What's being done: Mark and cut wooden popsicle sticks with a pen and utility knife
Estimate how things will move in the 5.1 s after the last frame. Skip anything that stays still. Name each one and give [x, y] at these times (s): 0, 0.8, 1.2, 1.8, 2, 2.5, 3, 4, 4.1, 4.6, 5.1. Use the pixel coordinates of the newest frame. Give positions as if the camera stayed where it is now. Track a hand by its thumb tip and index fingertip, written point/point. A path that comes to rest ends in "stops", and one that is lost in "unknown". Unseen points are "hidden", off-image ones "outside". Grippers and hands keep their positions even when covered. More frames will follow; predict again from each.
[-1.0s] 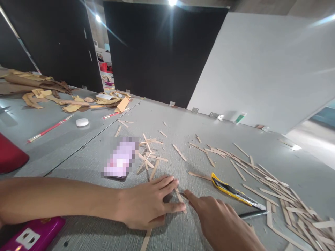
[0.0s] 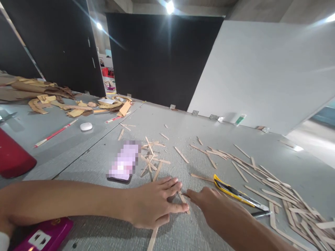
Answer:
slim metal utility knife: [186, 195] [188, 195] [185, 192] [184, 196] [187, 194] [192, 190] [201, 186] [202, 195] [200, 189] [209, 183] [205, 174]
short wooden popsicle stick: [184, 201] [184, 198] [183, 198] [182, 198] [183, 198] [172, 190] [182, 184] [191, 194] [191, 194] [197, 187] [189, 225]
left hand: [172, 214]/[189, 206] [170, 213]/[188, 205] [171, 213]/[188, 204] [168, 213]/[188, 207] [170, 215]/[189, 207] [166, 187]/[167, 199] [189, 185]/[187, 184] [191, 206]/[191, 202] [193, 203]/[192, 199] [203, 196]/[193, 190] [188, 210]/[187, 214]
right hand: [211, 205]/[193, 204] [212, 210]/[190, 199] [192, 195]/[195, 208] [201, 204]/[193, 207] [196, 196]/[198, 207] [196, 192]/[189, 194] [205, 192]/[194, 181] [191, 202]/[192, 208] [192, 199]/[192, 205] [201, 178]/[200, 184] [207, 177]/[198, 180]

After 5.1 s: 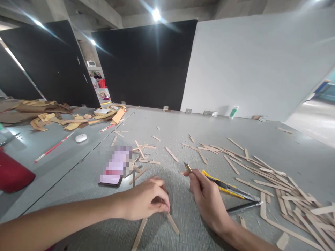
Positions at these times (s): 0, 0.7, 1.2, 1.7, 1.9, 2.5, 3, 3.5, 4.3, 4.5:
slim metal utility knife: [190, 171] [227, 191] [212, 211] [209, 211] [207, 210] [205, 214] [203, 198] [199, 193] [202, 191] [208, 186]
short wooden popsicle stick: [172, 222] [173, 204] [177, 207] [179, 210] [179, 210] [181, 210] stops
left hand: [171, 207]/[171, 211] [165, 236]/[181, 216] [176, 246]/[193, 219] [180, 247]/[189, 219] [177, 241]/[188, 218] [175, 237]/[190, 215] [177, 242]/[189, 218] [177, 240]/[191, 220] stops
right hand: [191, 174]/[185, 177] [204, 177]/[200, 189] [188, 192]/[186, 211] [185, 192]/[188, 213] [185, 191]/[190, 216] [181, 205]/[182, 213] [182, 185]/[190, 214] [183, 178]/[188, 204] [185, 176]/[188, 195] [193, 174]/[193, 194]

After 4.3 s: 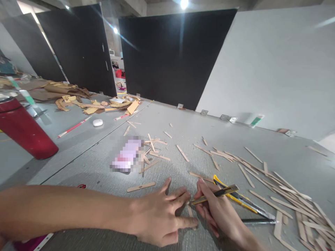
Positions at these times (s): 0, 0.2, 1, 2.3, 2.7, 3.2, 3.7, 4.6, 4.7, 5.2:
slim metal utility knife: [214, 195] [220, 192] [215, 204] [249, 208] [227, 216] [219, 220] [236, 221] [197, 216] [194, 215] [191, 218]
short wooden popsicle stick: [190, 211] [190, 211] [190, 210] [183, 213] [184, 209] [185, 209] [177, 209] [180, 208] stops
left hand: [182, 233]/[199, 222] [183, 234]/[199, 221] [181, 233]/[197, 221] [175, 211]/[184, 224] [187, 237]/[193, 202] [188, 238]/[192, 200] [171, 229]/[188, 204] [176, 231]/[190, 200] [177, 230]/[190, 198] [179, 232]/[191, 198]
right hand: [197, 177]/[198, 196] [205, 177]/[203, 196] [194, 184]/[198, 211] [214, 197]/[217, 208] [200, 198]/[205, 223] [191, 202]/[197, 221] [247, 200]/[221, 191] [196, 219]/[198, 224] [195, 218]/[196, 222] [203, 224]/[192, 222]

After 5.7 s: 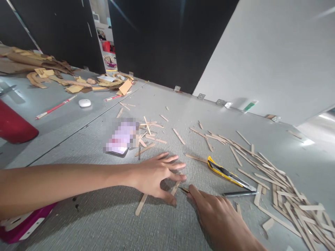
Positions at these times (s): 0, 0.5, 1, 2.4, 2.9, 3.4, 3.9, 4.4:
slim metal utility knife: [188, 192] [186, 192] [181, 189] [209, 208] [182, 187] [183, 186] [185, 181] [185, 181]
short wooden popsicle stick: [175, 188] [176, 188] [176, 187] [176, 187] [176, 187] [176, 187] [169, 160] [167, 160]
left hand: [176, 206]/[187, 178] [178, 210]/[188, 179] [174, 213]/[186, 179] [176, 212]/[186, 180] unknown
right hand: [197, 196]/[190, 197] [205, 201]/[191, 201] [197, 195]/[189, 196] [193, 195]/[190, 201] [196, 205]/[189, 210] [185, 187]/[187, 203] [188, 183]/[186, 192] [187, 183]/[186, 191]

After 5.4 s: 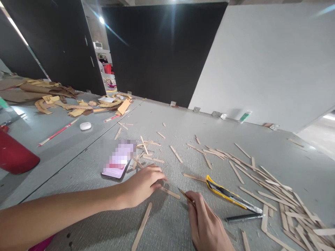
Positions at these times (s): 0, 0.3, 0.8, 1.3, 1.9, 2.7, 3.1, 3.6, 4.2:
slim metal utility knife: [188, 199] [183, 198] [179, 190] [175, 193] [179, 195] [178, 197] [178, 195] [178, 196] [175, 193]
left hand: [160, 184]/[170, 183] [162, 186]/[167, 191] [169, 202]/[179, 188] [170, 206]/[178, 187] [170, 206]/[178, 185] [168, 203]/[177, 185] [167, 203]/[176, 185] [168, 204]/[177, 185] [170, 208]/[177, 188]
right hand: [193, 203]/[183, 199] [189, 206]/[180, 193] [187, 204]/[177, 187] [193, 208]/[175, 190] [187, 204]/[175, 189] [187, 205]/[175, 189] [185, 204]/[176, 190] [185, 203]/[175, 190] [194, 209]/[173, 189]

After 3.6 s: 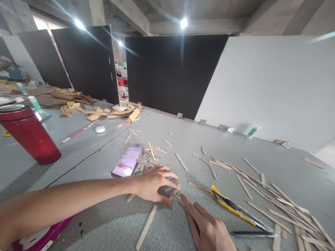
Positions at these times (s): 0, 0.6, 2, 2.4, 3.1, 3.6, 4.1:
slim metal utility knife: [182, 204] [178, 201] [188, 214] [185, 215] stops
short wooden popsicle stick: [173, 194] [174, 198] [179, 216] stops
left hand: [172, 210]/[181, 193] [173, 214]/[181, 195] [176, 246]/[190, 211] [176, 245]/[188, 210] [177, 243]/[188, 210] [178, 245]/[188, 210] [179, 248]/[191, 207]
right hand: [189, 211]/[179, 197] [198, 220]/[177, 197] [196, 220]/[193, 225] [189, 220]/[187, 221] [195, 222]/[188, 222] [192, 219]/[188, 224] [205, 226]/[187, 220]

